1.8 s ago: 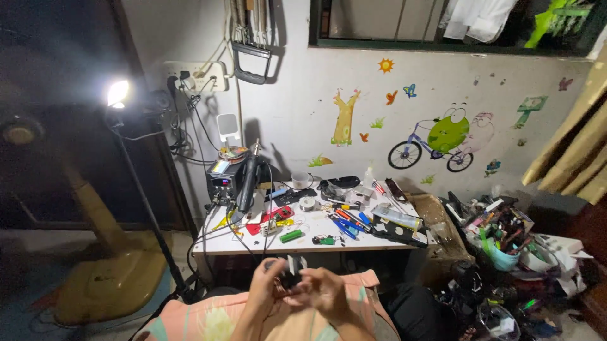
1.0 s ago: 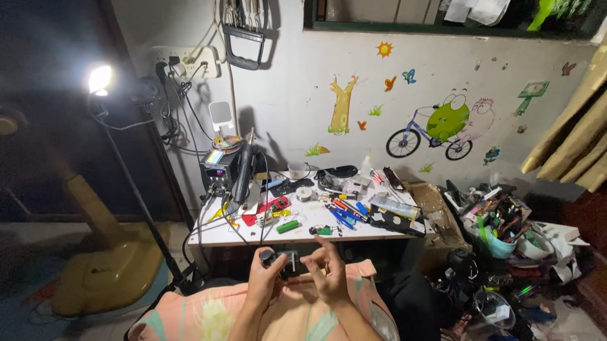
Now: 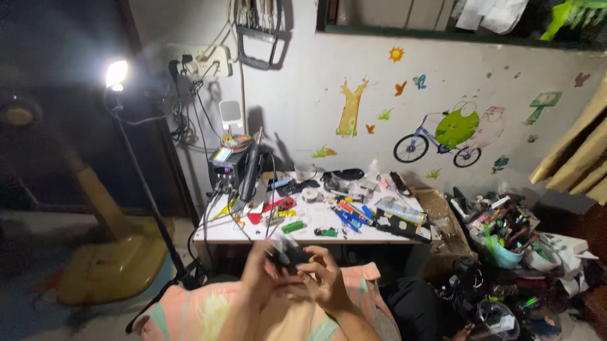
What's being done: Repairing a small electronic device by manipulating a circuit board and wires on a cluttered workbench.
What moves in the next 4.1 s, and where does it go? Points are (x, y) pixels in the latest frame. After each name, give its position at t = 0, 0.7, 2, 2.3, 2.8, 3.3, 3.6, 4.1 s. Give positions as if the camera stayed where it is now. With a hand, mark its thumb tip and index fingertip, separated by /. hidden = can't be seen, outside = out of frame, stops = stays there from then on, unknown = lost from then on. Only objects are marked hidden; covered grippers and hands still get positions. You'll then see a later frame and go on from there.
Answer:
small dark metal vise: (290, 258) (279, 268) (306, 276) (303, 273) (302, 269) (300, 265) (302, 267) (319, 251)
round black device with thin wires: (273, 254) (245, 269) (275, 269) (270, 267) (269, 265) (268, 264) (269, 259) (264, 257)
left hand: (266, 239)/(268, 261) (278, 287)/(255, 263) (289, 263)/(289, 265) (285, 262)/(285, 265) (288, 263)/(283, 262) (293, 268)/(278, 262) (288, 260)/(280, 259) (272, 265)/(275, 244)
right hand: (302, 270)/(301, 269) (313, 260)/(295, 260) (330, 275)/(325, 265) (338, 270)/(324, 258) (327, 260)/(322, 266) (322, 259)/(323, 264) (311, 291)/(313, 237) (319, 258)/(321, 241)

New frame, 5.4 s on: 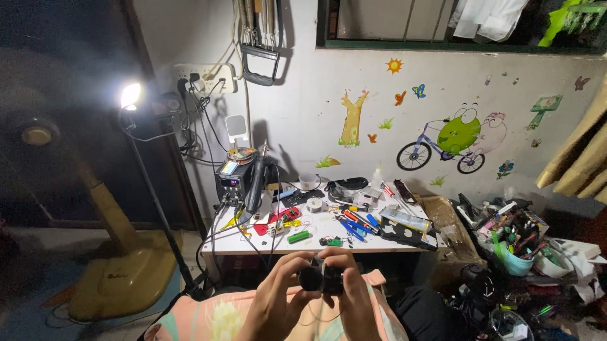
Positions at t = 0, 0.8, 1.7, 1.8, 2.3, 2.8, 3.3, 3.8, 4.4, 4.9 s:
small dark metal vise: (329, 278) (330, 289) (319, 302) (319, 304) (318, 299) (317, 299) (316, 304) (314, 295) (306, 292) (309, 291)
round black device with thin wires: (310, 278) (313, 293) (315, 283) (315, 285) (311, 276) (309, 277) (311, 281) (305, 273) stops
left hand: (317, 290)/(307, 263) (323, 304)/(318, 274) (309, 295)/(318, 269) (307, 297)/(318, 270) (301, 286)/(314, 263) (303, 286)/(310, 262) (305, 291)/(313, 266) (297, 283)/(309, 262) (307, 287)/(307, 262) (310, 288)/(305, 265)
right hand: (350, 266)/(322, 267) (342, 275)/(323, 278) (334, 293)/(314, 261) (327, 297)/(311, 261) (318, 294)/(316, 261) (332, 284)/(306, 259) (322, 289)/(311, 262) (330, 286)/(318, 260) (327, 281)/(326, 283) (329, 282)/(335, 285)

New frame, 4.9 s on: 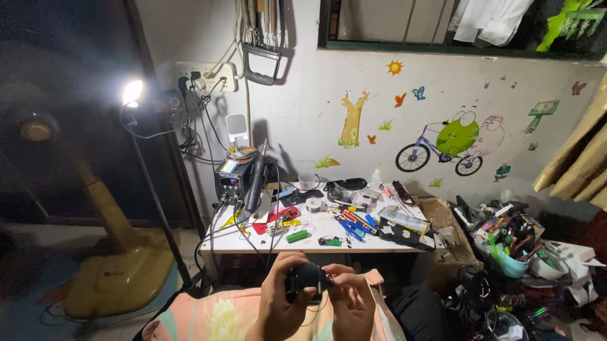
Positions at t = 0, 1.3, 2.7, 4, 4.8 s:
round black device with thin wires: (307, 275) (298, 281) (298, 282) stops
left hand: (310, 286)/(305, 263) (297, 290)/(306, 262) (302, 283)/(310, 263) (306, 295)/(302, 264) (304, 295)/(300, 263)
right hand: (329, 280)/(335, 283) (323, 298)/(335, 285) (325, 300)/(329, 289) (338, 278)/(335, 277) (334, 288)/(334, 280)

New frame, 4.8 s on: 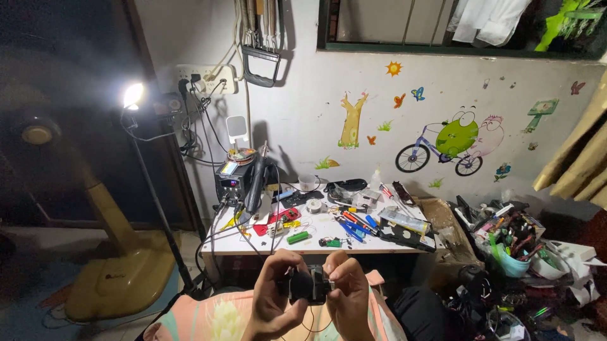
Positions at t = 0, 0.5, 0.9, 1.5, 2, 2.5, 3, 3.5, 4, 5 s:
small dark metal vise: (315, 287) (316, 288) (317, 289) (316, 291) (315, 291) (316, 292) (318, 290) (318, 289) (316, 291) (325, 294)
left hand: (305, 295)/(300, 262) (307, 296)/(300, 264) (312, 292)/(297, 266) (311, 292)/(300, 267) (304, 292)/(301, 274) (306, 292)/(301, 276) (307, 301)/(300, 280) (305, 303)/(301, 285) (315, 306)/(302, 285) (325, 292)/(334, 276)
right hand: (335, 288)/(334, 280) (334, 280)/(333, 279) (340, 278)/(331, 280) (340, 280)/(333, 284) (340, 286)/(329, 275) (327, 289)/(335, 297) (328, 284)/(331, 283) (332, 279)/(330, 282) (333, 281)/(330, 280) (332, 260)/(342, 287)

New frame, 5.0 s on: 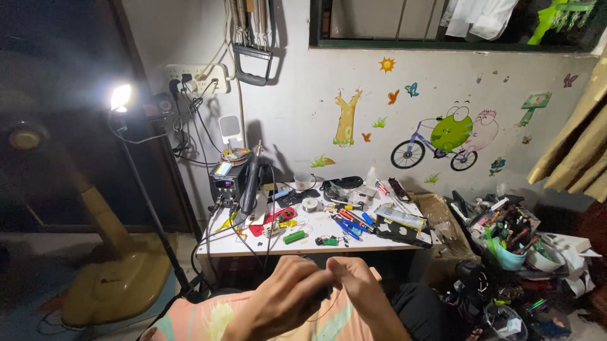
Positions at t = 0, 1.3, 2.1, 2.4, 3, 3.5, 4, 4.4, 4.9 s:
small dark metal vise: (320, 293) (318, 207) (327, 198) (325, 198) (323, 212) stops
green cylindrical battery with wires: (294, 237) (294, 237) (294, 237) (294, 237) (294, 237) (294, 237) (304, 218) (306, 209) (309, 209)
left hand: (320, 290)/(329, 274) (327, 211)/(321, 192) (336, 199)/(322, 195) (339, 206)/(320, 199) (328, 227)/(318, 204) (294, 246)/(288, 230) (306, 220)/(303, 218) (305, 211)/(309, 209) (313, 212)/(311, 205)
right hand: (327, 258)/(339, 284) (329, 243)/(322, 234) (344, 201)/(341, 204) (340, 191)/(337, 193) (340, 188)/(335, 190) (327, 208)/(323, 209) (319, 212)/(317, 213) (321, 213)/(321, 212) (321, 213)/(322, 212)

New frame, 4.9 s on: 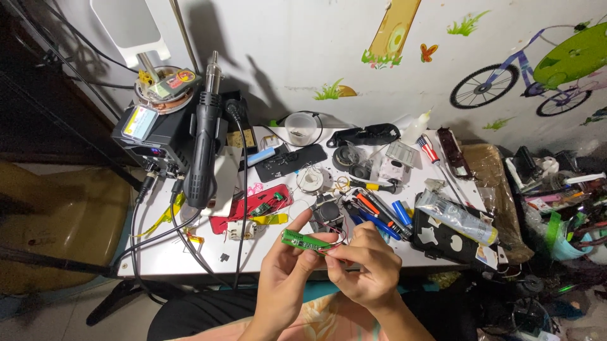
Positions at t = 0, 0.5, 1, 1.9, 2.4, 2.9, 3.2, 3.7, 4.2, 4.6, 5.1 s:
green cylindrical battery with wires: (305, 242) (304, 244) (302, 246) (288, 239) (273, 228) (272, 244) (280, 253) (274, 248) (275, 249) (272, 251) (258, 244)
left hand: (314, 253)/(310, 213) (318, 257)/(312, 219) (316, 256)/(314, 228) (302, 248)/(301, 230) (284, 234)/(284, 220) (283, 251)/(283, 232) (290, 260)/(292, 244) (284, 257)/(280, 242) (285, 257)/(283, 242) (285, 259)/(280, 242) (267, 252)/(263, 237)
right hand: (329, 256)/(331, 251) (329, 256)/(331, 250) (327, 257)/(331, 250) (347, 254)/(343, 246) (366, 212)/(354, 193) (353, 198)/(337, 188) (281, 220)/(271, 216) (309, 206)/(303, 185) (317, 204)/(319, 194) (316, 210)/(321, 199) (425, 197)/(414, 185)

